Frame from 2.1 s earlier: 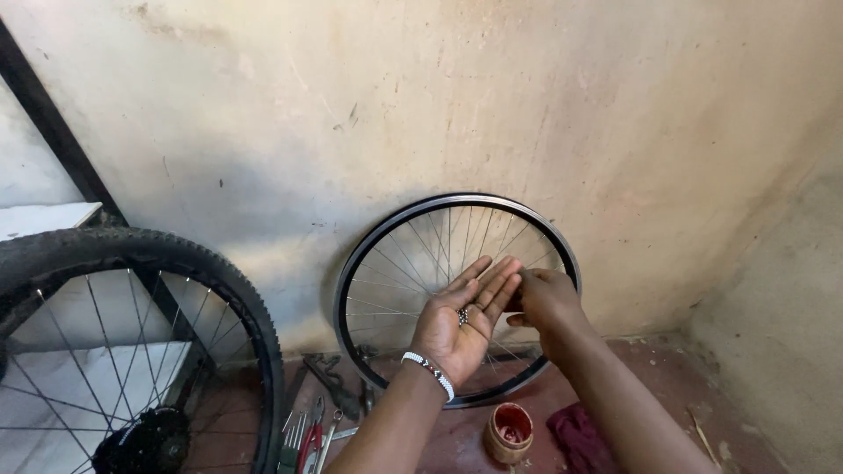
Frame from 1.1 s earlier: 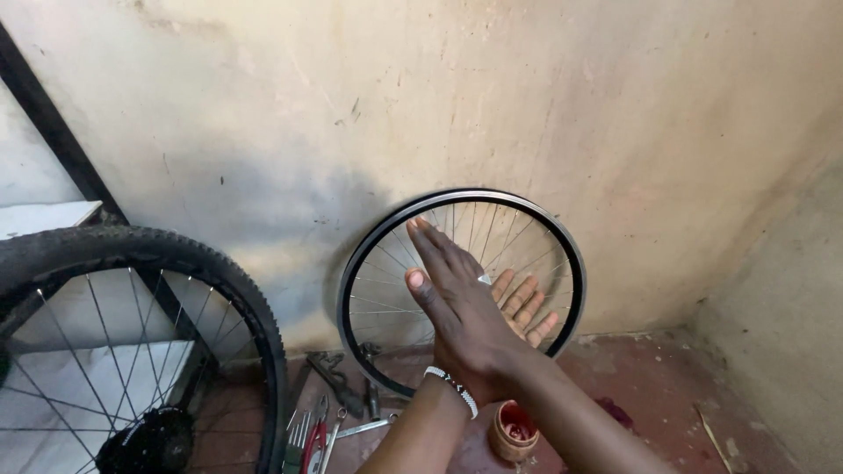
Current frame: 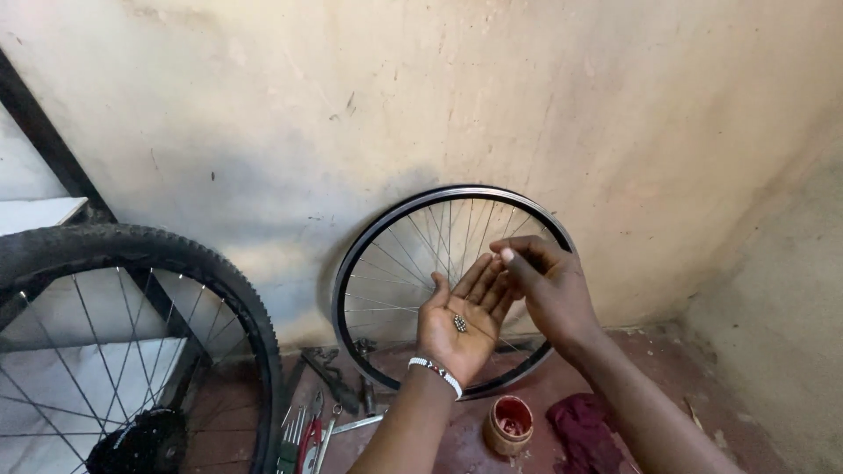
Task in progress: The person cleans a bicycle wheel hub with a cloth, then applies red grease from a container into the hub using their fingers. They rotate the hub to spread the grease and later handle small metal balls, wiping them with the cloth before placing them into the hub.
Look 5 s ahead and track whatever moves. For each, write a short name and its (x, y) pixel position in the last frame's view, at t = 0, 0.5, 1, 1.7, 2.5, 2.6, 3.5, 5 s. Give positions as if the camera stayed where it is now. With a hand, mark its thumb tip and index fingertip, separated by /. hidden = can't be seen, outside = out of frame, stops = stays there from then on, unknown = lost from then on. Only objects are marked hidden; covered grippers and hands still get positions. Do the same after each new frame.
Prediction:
small steel ball bearings: (460, 323) (446, 343) (478, 354) (443, 339) (457, 328) (456, 327) (447, 333) (452, 327)
jar of red grease: (508, 425) (508, 425) (494, 393) (476, 393) stops
left hand: (429, 270)/(480, 253) (427, 298)/(453, 301) (461, 314)/(489, 310) (444, 301)/(473, 310) (457, 290)/(479, 293) (456, 289)/(479, 292) (443, 299)/(464, 289) (443, 301)/(462, 286)
right hand: (506, 253)/(495, 247) (529, 399)/(535, 395) (478, 434)/(518, 414) (514, 439)/(491, 395) (504, 441)/(497, 427) (504, 439)/(496, 427) (503, 362)/(491, 361) (460, 330)/(455, 316)

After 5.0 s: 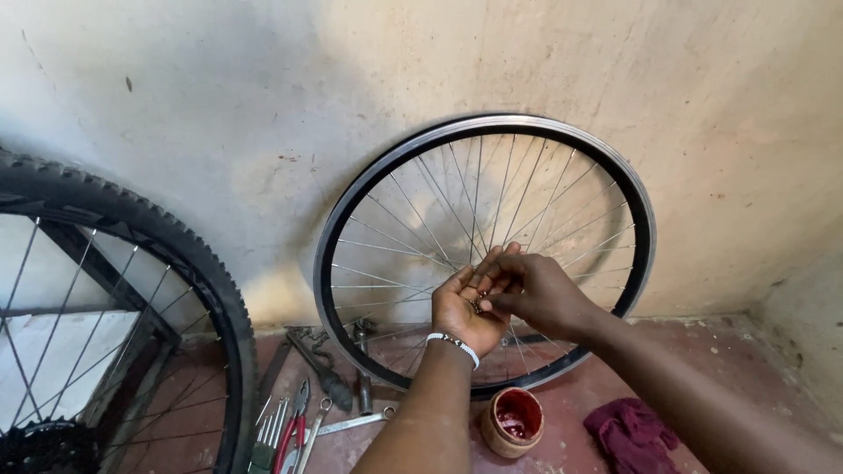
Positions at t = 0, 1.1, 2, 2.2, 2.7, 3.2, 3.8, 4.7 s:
small steel ball bearings: (477, 304) hidden hidden hidden hidden hidden hidden (439, 299)
left hand: (466, 267)/(495, 246) (416, 243)/(423, 257) (421, 241)/(416, 276) (423, 242)/(416, 275) (425, 243)/(418, 276) (426, 243)/(418, 276) (427, 242)/(421, 277) (431, 256)/(452, 247)
right hand: (490, 310)/(483, 289) (513, 301)/(512, 284) (481, 339)/(493, 300) (478, 345)/(491, 299) (472, 351)/(492, 305) (475, 341)/(485, 311) (472, 343)/(484, 306) (496, 319)/(499, 303)

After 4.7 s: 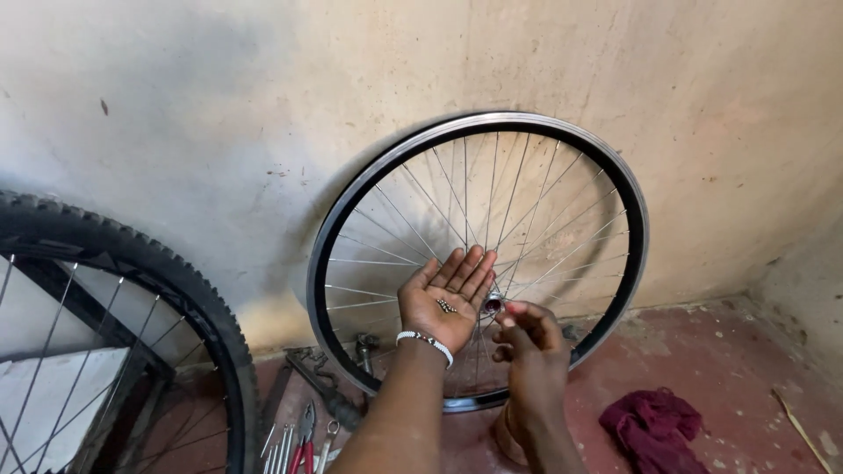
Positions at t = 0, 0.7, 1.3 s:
left hand: (434, 263)/(455, 253) (430, 257)/(471, 246) (430, 261)/(442, 261)
right hand: (506, 323)/(508, 306) (486, 321)/(472, 305) (524, 323)/(524, 317)

